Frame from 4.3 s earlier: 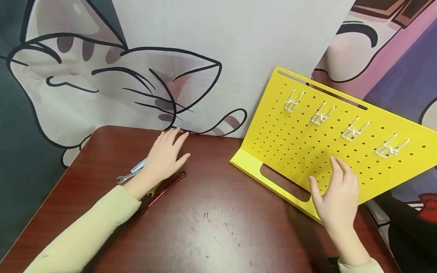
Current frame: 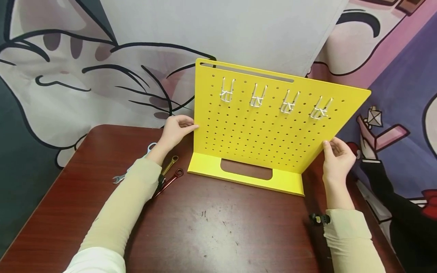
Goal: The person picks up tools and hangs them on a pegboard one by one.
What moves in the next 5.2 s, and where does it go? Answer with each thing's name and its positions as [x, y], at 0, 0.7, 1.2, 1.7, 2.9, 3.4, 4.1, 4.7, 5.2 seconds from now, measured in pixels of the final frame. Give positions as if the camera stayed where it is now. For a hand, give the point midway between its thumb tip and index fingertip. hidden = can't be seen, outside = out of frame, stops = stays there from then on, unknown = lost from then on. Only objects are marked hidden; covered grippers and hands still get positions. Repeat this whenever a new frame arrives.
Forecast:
yellow pegboard: [262, 127] [242, 122] [237, 121] stops
left hand: [195, 125] [176, 127] [170, 128] [170, 127] [170, 128] [171, 127] [168, 127] [149, 142] [141, 152]
right hand: [328, 139] [306, 127] [300, 125] [300, 125] [320, 73] [311, 76] [310, 79] stops

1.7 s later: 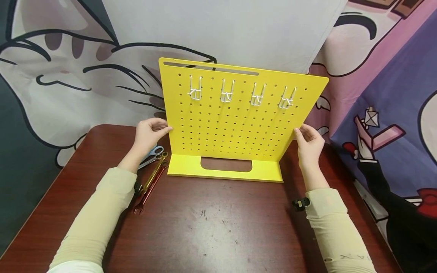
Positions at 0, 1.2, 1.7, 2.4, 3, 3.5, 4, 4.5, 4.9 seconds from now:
left hand: [168, 126] [168, 127] [169, 126] [166, 126] [148, 141] [139, 150] [141, 155] stops
right hand: [297, 126] [316, 74] [307, 77] [306, 80] stops

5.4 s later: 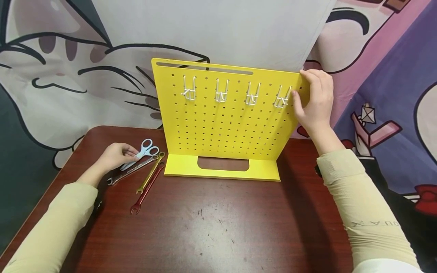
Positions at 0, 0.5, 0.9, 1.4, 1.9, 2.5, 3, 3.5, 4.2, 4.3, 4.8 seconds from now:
light blue scissors: [141, 152] [138, 147] [146, 138] [158, 123] [168, 109] [177, 107] [182, 107] [184, 107] stops
left hand: [135, 157] [133, 150] [140, 141] [153, 128] [165, 115] [175, 112] [181, 112] [183, 113] [161, 130] [158, 135] [148, 156]

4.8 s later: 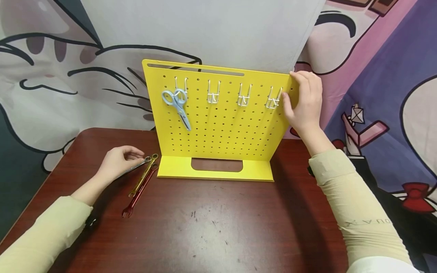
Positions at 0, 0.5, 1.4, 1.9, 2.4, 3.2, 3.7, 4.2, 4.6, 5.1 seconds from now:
silver wrench: [131, 168] [129, 168] [128, 169] [127, 170] [124, 167] [150, 155] [168, 150] [194, 134] [208, 127] [208, 125]
left hand: [140, 158] [134, 165] [130, 169] [131, 170] [127, 163] [151, 154] [167, 147] [193, 131] [207, 122] [209, 119]

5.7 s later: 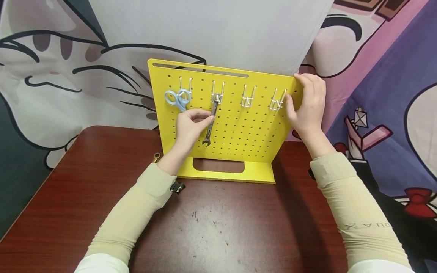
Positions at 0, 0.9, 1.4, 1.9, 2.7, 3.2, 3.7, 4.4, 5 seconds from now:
gold wrench: [156, 159] [156, 159] [156, 159] [156, 159] [156, 159] [146, 173] stops
left hand: [212, 115] [207, 123] [195, 141] [174, 152] [150, 168] [146, 172] [145, 171] stops

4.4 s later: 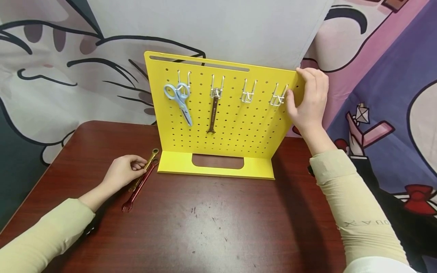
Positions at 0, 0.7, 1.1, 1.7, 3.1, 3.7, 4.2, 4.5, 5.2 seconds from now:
gold wrench: [144, 169] [142, 169] [141, 169] [141, 169] [161, 153] [187, 146] [210, 139] [224, 134] [240, 126]
left hand: [144, 168] [141, 167] [141, 168] [140, 168] [159, 152] [181, 145] [204, 138] [220, 134] [237, 126]

